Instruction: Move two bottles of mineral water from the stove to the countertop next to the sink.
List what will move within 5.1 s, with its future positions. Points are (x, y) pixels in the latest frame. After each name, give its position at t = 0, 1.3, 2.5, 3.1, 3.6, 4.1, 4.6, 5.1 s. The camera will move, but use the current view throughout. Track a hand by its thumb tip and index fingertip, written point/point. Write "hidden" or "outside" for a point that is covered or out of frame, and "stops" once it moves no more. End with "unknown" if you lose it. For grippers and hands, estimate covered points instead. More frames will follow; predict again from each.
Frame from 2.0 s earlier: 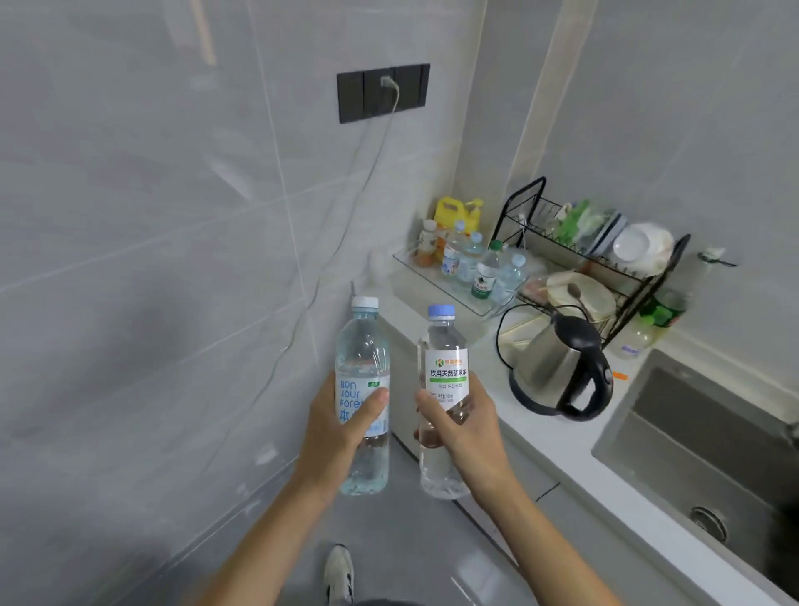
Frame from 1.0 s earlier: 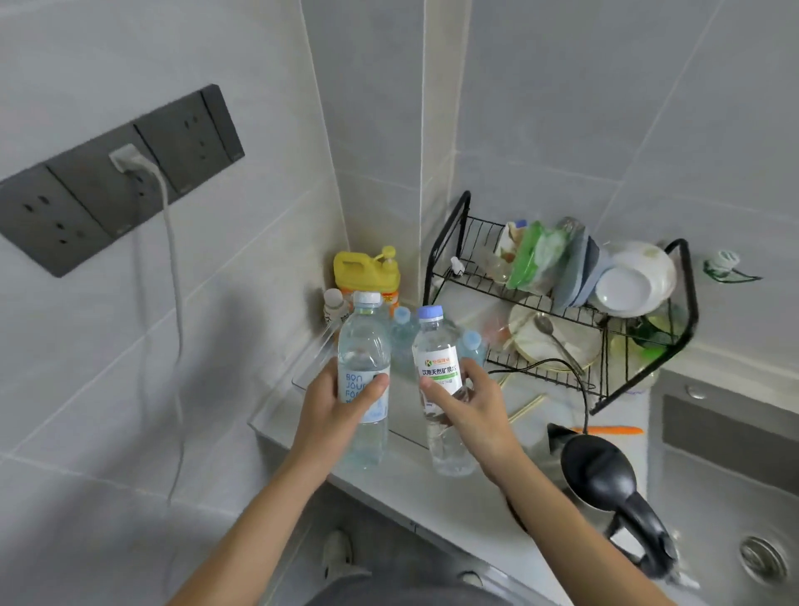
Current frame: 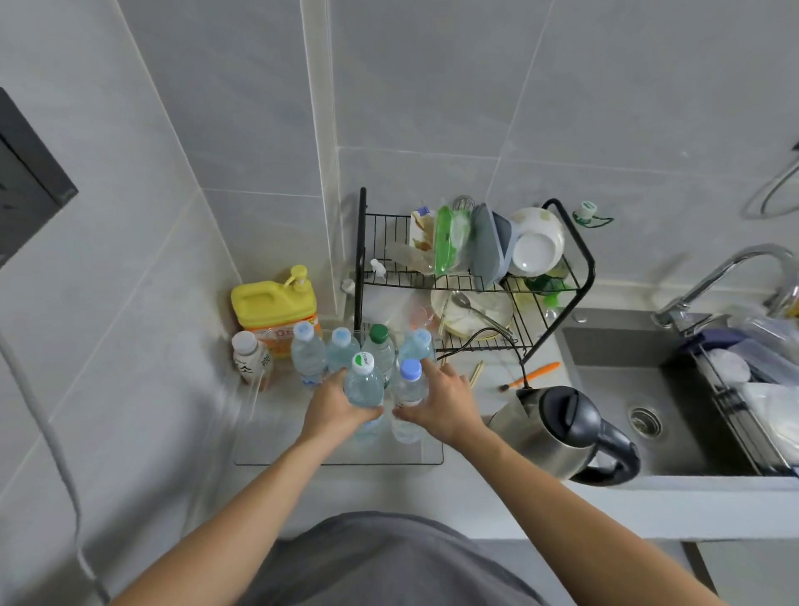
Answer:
pale blue water bottle with white cap: (365, 394) (382, 392) (382, 392) (381, 388) (384, 395) (384, 395) hidden hidden
left hand: (385, 413)/(367, 390) (394, 375)/(389, 356) (392, 374)/(383, 358) (392, 377)/(383, 362) (426, 332)/(406, 317) outside outside unknown
right hand: (393, 411)/(416, 377) (410, 367)/(422, 354) (406, 371)/(422, 356) (405, 373)/(420, 359) (462, 344)/(471, 334) outside outside unknown

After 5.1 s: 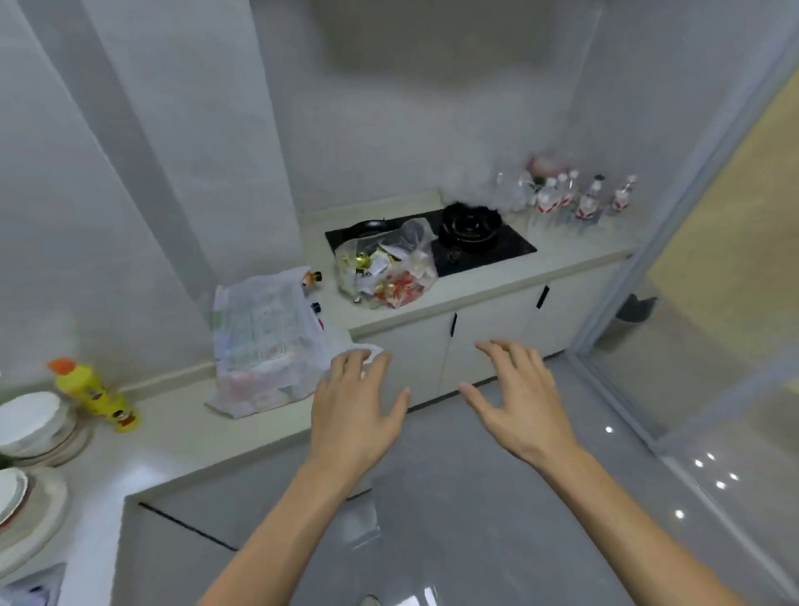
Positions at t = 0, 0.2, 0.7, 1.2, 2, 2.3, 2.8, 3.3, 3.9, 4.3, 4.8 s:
water bottle with green cap and green label: (589, 197) (589, 197) (589, 197) (589, 197) (589, 197) (589, 197) (584, 202) (603, 142) (574, 146) (580, 196) (633, 324)
water bottle with white cap and red label: (621, 197) (621, 197) (621, 197) (621, 197) (621, 197) (618, 193) (615, 196) (636, 140) (605, 131) (602, 168) (630, 265)
left hand: (404, 387)/(388, 355) (446, 335)/(433, 307) (552, 244)/(537, 230) (583, 211)/(571, 200) (605, 172)/(596, 168) (605, 180)/(600, 175) (596, 185)/(591, 180) (620, 116)/(608, 117) (589, 109)/(588, 108) (593, 148)/(590, 152) (664, 257)/(642, 269)
right hand: (463, 381)/(478, 342) (504, 341)/(520, 313) (594, 251)/(603, 241) (611, 217)/(619, 206) (620, 181)/(629, 172) (619, 187)/(624, 178) (617, 184)/(619, 184) (643, 118)/(639, 124) (604, 102)/(599, 108) (593, 137)/(590, 145) (623, 221)/(617, 236)

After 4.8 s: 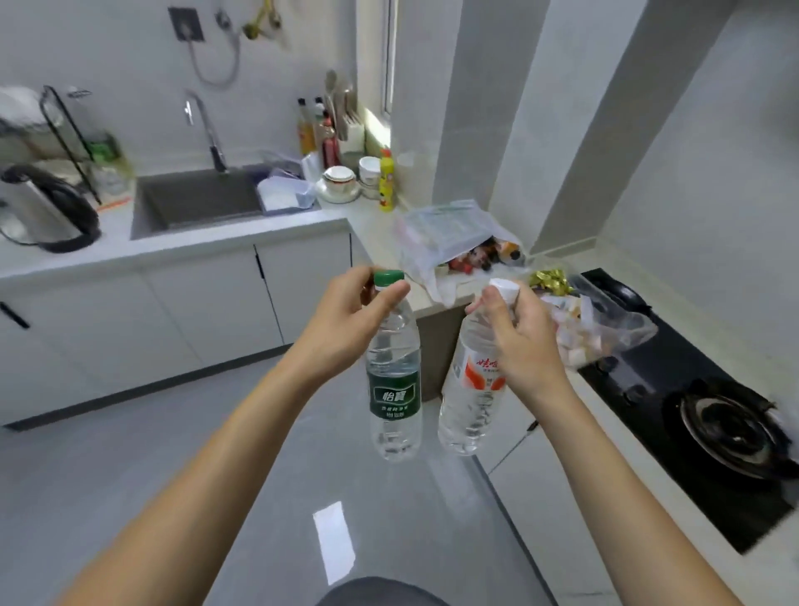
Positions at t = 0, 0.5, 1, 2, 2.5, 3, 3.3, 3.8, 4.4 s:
water bottle with green cap and green label: (393, 367) (145, 298) outside outside outside outside outside outside outside
water bottle with white cap and red label: (477, 369) (222, 280) (69, 213) outside outside outside outside outside outside
left hand: (403, 281)/(402, 284) (125, 230)/(129, 235) outside outside outside outside outside outside outside
right hand: (487, 287)/(477, 301) (198, 217)/(201, 231) (11, 167)/(31, 183) outside outside outside outside outside outside

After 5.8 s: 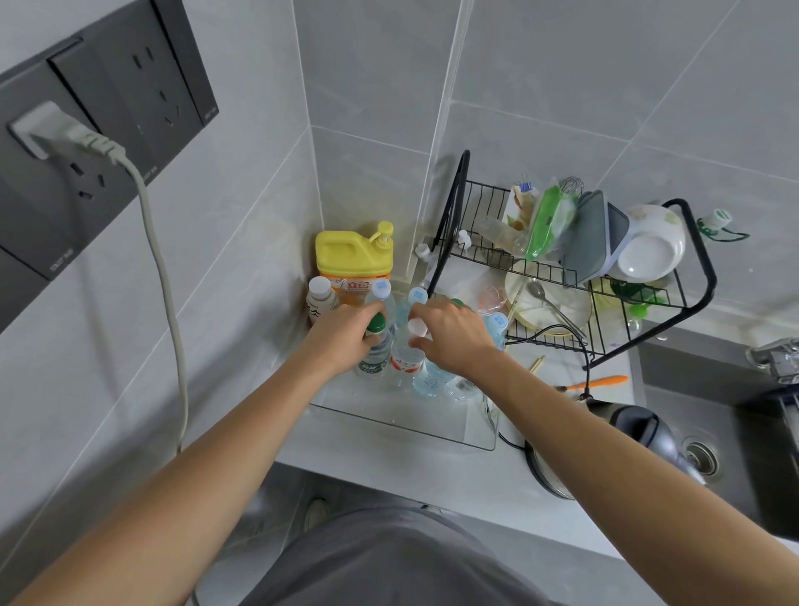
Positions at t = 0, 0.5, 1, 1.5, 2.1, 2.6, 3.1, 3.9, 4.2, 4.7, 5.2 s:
left hand: (377, 337)/(378, 324) (426, 296)/(410, 267) (683, 398)/(694, 341) outside unknown
right hand: (410, 341)/(416, 319) (493, 319)/(507, 287) (765, 482)/outside outside unknown

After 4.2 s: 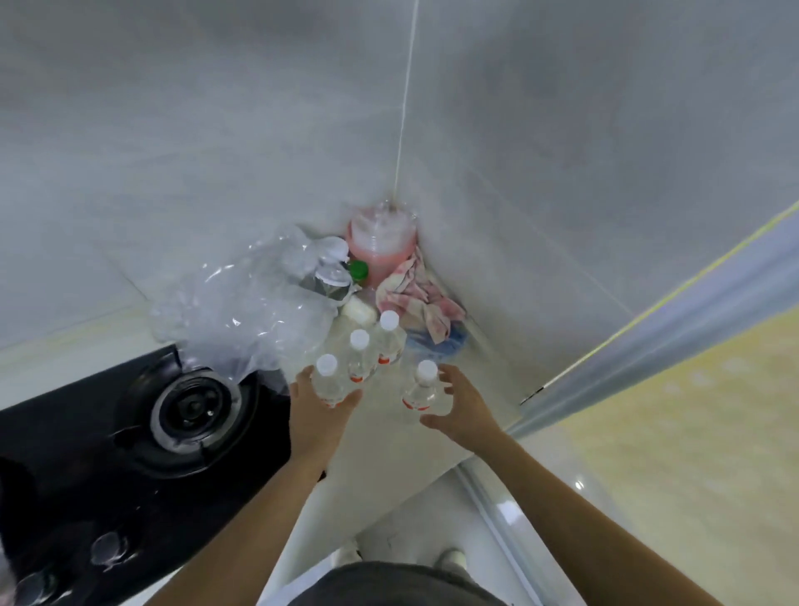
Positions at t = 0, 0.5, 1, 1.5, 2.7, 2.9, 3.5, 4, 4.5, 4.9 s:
water bottle with white cap and red label: (328, 382) (327, 391) (304, 485) outside hidden hidden hidden hidden hidden hidden
water bottle with white cap and red label: (422, 389) (419, 391) (381, 423) outside hidden hidden hidden hidden hidden hidden
left hand: (365, 396)/(325, 373) (354, 394)/(327, 381) (328, 478)/(296, 477) outside unknown
right hand: (417, 422)/(436, 373) (410, 418)/(409, 386) (377, 452)/(371, 424) outside unknown

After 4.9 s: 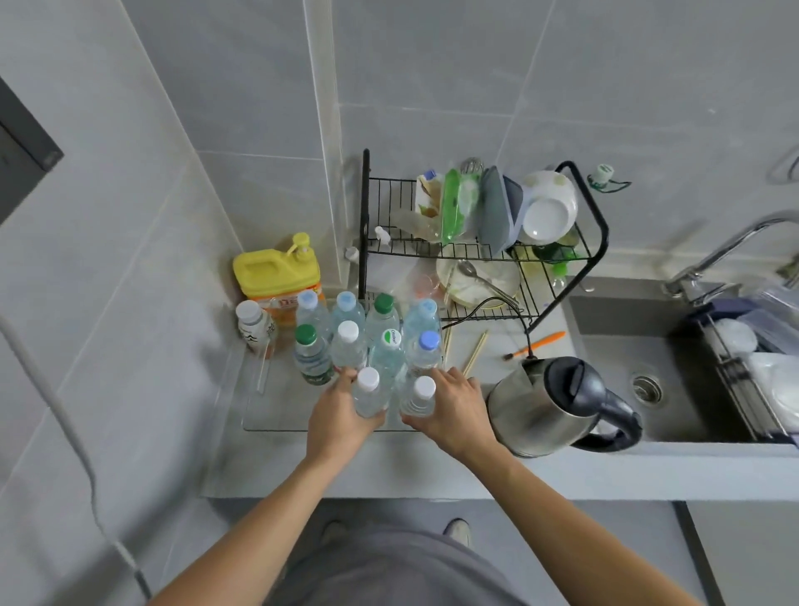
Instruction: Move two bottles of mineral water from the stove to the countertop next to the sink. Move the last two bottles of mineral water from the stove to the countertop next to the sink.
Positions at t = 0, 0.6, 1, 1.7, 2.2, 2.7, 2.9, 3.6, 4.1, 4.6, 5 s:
water bottle with white cap and red label: (370, 395) (381, 406) (392, 395) (391, 390) (389, 389) (406, 398) (415, 402) hidden hidden hidden hidden
water bottle with white cap and red label: (419, 400) (423, 399) (433, 387) (430, 387) (425, 387) (433, 396) hidden hidden hidden hidden hidden
left hand: (393, 409)/(367, 375) (383, 400)/(390, 381) (402, 387)/(383, 374) (389, 385)/(386, 370) (389, 386)/(389, 367) (455, 356)/(442, 330) (583, 383)/(577, 329) outside unknown
right hand: (402, 419)/(416, 376) (411, 389)/(428, 375) (428, 376)/(434, 358) (421, 382)/(433, 359) (417, 382)/(428, 362) (496, 373)/(515, 350) (638, 409)/(658, 382) outside unknown

